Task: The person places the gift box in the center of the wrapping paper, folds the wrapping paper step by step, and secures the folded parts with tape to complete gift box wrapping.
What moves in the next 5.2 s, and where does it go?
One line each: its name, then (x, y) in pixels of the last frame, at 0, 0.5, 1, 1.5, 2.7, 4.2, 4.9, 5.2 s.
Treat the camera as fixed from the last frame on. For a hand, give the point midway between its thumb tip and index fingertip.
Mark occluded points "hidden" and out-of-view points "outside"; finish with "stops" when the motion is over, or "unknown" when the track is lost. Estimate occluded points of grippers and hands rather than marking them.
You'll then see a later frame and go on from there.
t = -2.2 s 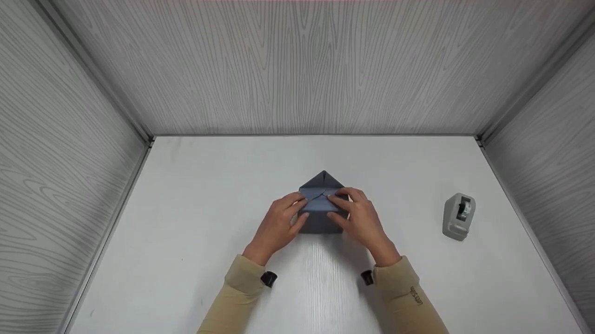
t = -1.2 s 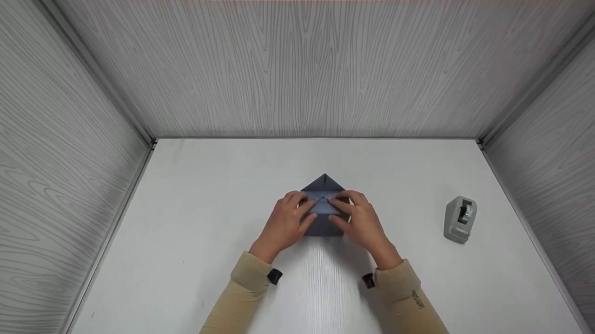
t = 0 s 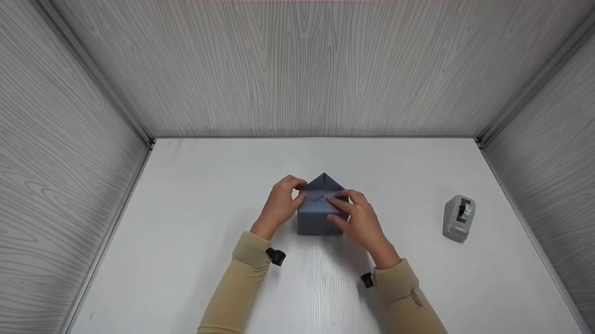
left hand: (303, 185) (305, 183) (307, 182) (308, 181) (316, 176) (316, 205) stops

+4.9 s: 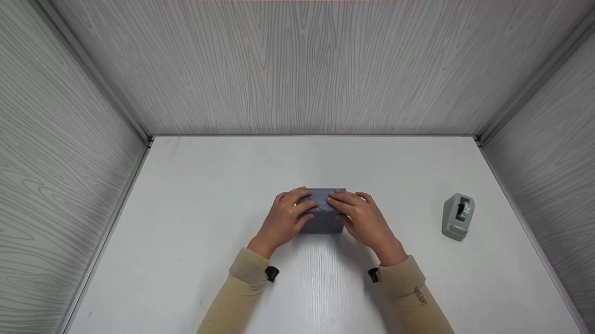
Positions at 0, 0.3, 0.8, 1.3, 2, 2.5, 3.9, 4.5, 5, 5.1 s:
right hand: (329, 204) (329, 200) (329, 196) (329, 196) (338, 196) (393, 199) (464, 217) (463, 218) unknown

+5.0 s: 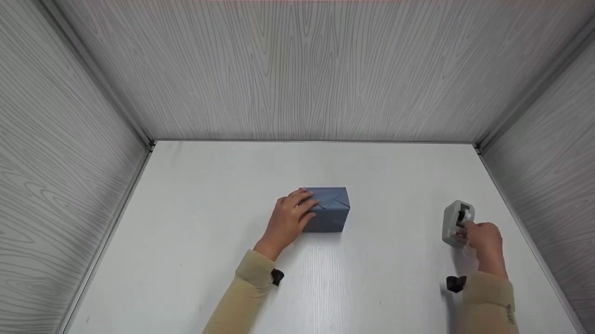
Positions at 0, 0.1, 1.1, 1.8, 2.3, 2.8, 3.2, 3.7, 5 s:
piece of clear tape: hidden hidden hidden hidden hidden hidden (457, 237) (393, 235) (324, 210)

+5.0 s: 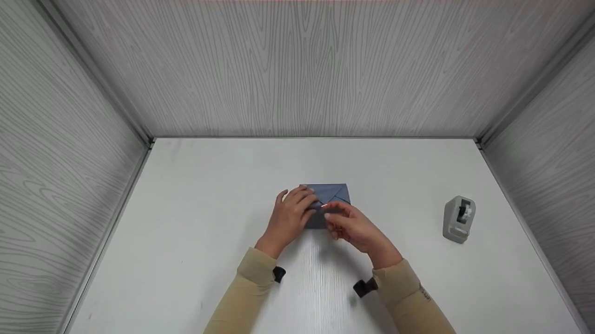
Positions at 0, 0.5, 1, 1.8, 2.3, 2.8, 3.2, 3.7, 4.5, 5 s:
left hand: (313, 199) (315, 200) (315, 201) (316, 201) (316, 201) (314, 201) (304, 197) (298, 203) stops
right hand: (320, 208) (320, 208) (320, 212) (322, 212) (321, 215) (323, 219) (344, 218) (340, 206) (341, 211) (340, 203)

